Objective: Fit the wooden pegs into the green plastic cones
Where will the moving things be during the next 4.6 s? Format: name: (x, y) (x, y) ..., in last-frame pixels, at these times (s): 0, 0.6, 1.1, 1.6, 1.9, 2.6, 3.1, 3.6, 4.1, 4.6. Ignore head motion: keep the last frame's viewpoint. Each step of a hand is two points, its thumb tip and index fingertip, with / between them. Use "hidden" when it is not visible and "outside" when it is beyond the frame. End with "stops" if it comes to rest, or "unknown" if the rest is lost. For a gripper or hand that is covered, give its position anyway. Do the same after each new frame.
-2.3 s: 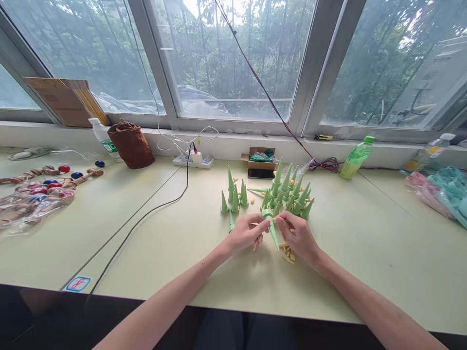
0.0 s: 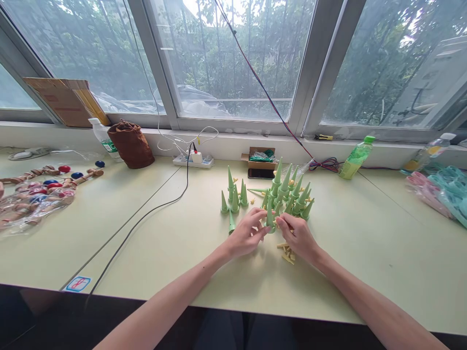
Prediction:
left hand: (272, 227)/(279, 218) (267, 215)/(265, 232) (270, 221)/(267, 237) (274, 228)/(272, 222) (272, 225)/(271, 212) (267, 212)/(270, 235) (273, 224)/(272, 229) (272, 227)/(278, 214) (265, 212)/(265, 235) (273, 222)/(268, 236)
right hand: (278, 218)/(284, 232) (280, 216)/(279, 223) (276, 219)/(278, 227) (279, 218)/(283, 231) (279, 218)/(280, 230) (278, 219)/(277, 228) (278, 219)/(283, 231) (279, 217)/(286, 231) (279, 217)/(280, 227) (278, 218)/(284, 231)

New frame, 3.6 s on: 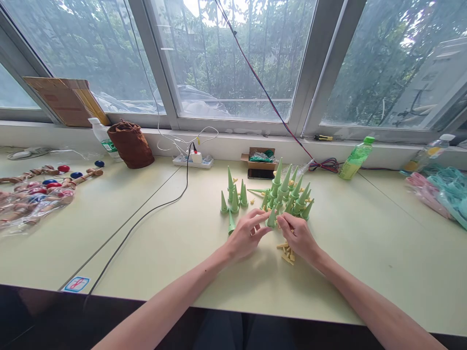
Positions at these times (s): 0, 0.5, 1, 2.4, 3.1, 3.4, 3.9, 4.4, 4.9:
green plastic cone: (272, 219) (271, 220) (272, 227) (267, 222) (269, 221) (271, 219) (274, 224) (272, 231) (271, 224)
left hand: (272, 228)/(278, 214) (265, 213)/(265, 235) (273, 223)/(267, 237) (264, 210)/(269, 236) (275, 231)/(270, 226) (272, 228)/(274, 222) (269, 216)/(269, 240) (274, 227)/(267, 237) (275, 230)/(274, 224)

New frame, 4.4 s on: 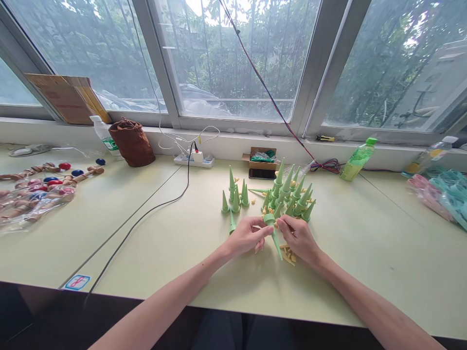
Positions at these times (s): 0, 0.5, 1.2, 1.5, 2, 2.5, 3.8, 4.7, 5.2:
green plastic cone: (273, 231) (272, 224) (270, 223) (274, 225) (271, 222) (273, 218) (274, 225) (267, 226) (266, 228)
left hand: (276, 228)/(268, 237) (276, 230)/(275, 224) (267, 214)/(273, 237) (270, 219)/(272, 238) (275, 233)/(274, 232) (272, 224)/(273, 217) (278, 230)/(275, 227) (271, 218)/(270, 217) (272, 217)/(267, 221)

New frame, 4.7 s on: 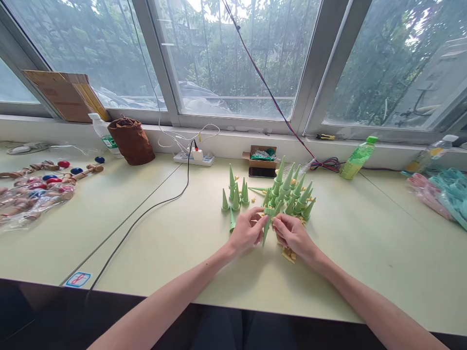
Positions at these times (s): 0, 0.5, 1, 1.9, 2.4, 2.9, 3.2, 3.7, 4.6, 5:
green plastic cone: (267, 225) (266, 226) (266, 226) (271, 213) (265, 223) (265, 226) (267, 222) (272, 216) (266, 226) (267, 228)
left hand: (271, 216)/(270, 215) (272, 215)/(267, 220) (273, 216)/(269, 221) (274, 218)/(272, 210) (265, 208)/(265, 231) (268, 215)/(263, 231) (271, 222)/(264, 227) (272, 226)/(274, 218) (270, 219)/(270, 219) (272, 221)/(272, 213)

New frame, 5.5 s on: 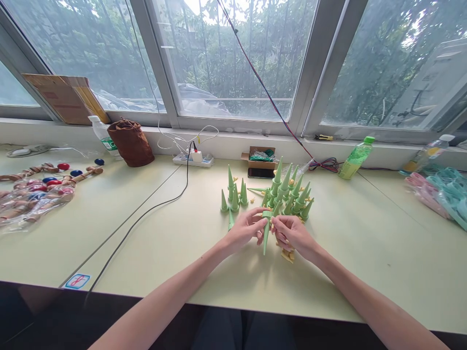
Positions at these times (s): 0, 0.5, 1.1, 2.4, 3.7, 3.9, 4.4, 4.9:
green plastic cone: (266, 228) (262, 227) (264, 228) (265, 219) stops
left hand: (271, 219)/(273, 211) (272, 221)/(276, 219) (270, 217)/(273, 212) (265, 224)/(267, 226) (259, 213)/(258, 212) stops
right hand: (272, 217)/(275, 233) (272, 223)/(273, 233) (273, 220)/(277, 234) (278, 241)/(282, 243) (277, 224)/(281, 230) (276, 223)/(282, 232) (292, 227)/(291, 230) (299, 242)/(299, 244)

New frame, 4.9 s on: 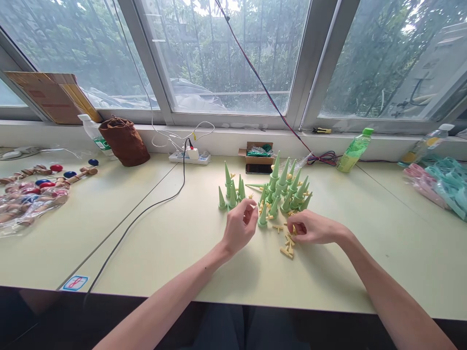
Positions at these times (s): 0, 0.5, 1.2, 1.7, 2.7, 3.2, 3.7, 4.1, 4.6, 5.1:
small wooden peg: (289, 227) (280, 215) (273, 211) (273, 211) (272, 210) (273, 210) (271, 213) (269, 214) stops
left hand: (258, 210)/(258, 210) (259, 209)/(258, 209) (264, 219)/(265, 212) (262, 220)/(263, 219) (262, 207)/(260, 209) (262, 206)/(261, 207) (264, 207)/(261, 211) (263, 204)/(260, 214) (264, 208)/(261, 215) (265, 210)/(263, 214)
right hand: (298, 237)/(298, 238) (282, 219)/(282, 220) (275, 215)/(273, 215) (275, 213)/(273, 214) (277, 213)/(275, 213) (278, 212)/(275, 212) (276, 214)/(274, 214) (275, 215)/(272, 216) (274, 218)/(272, 218) (272, 218)/(270, 218)

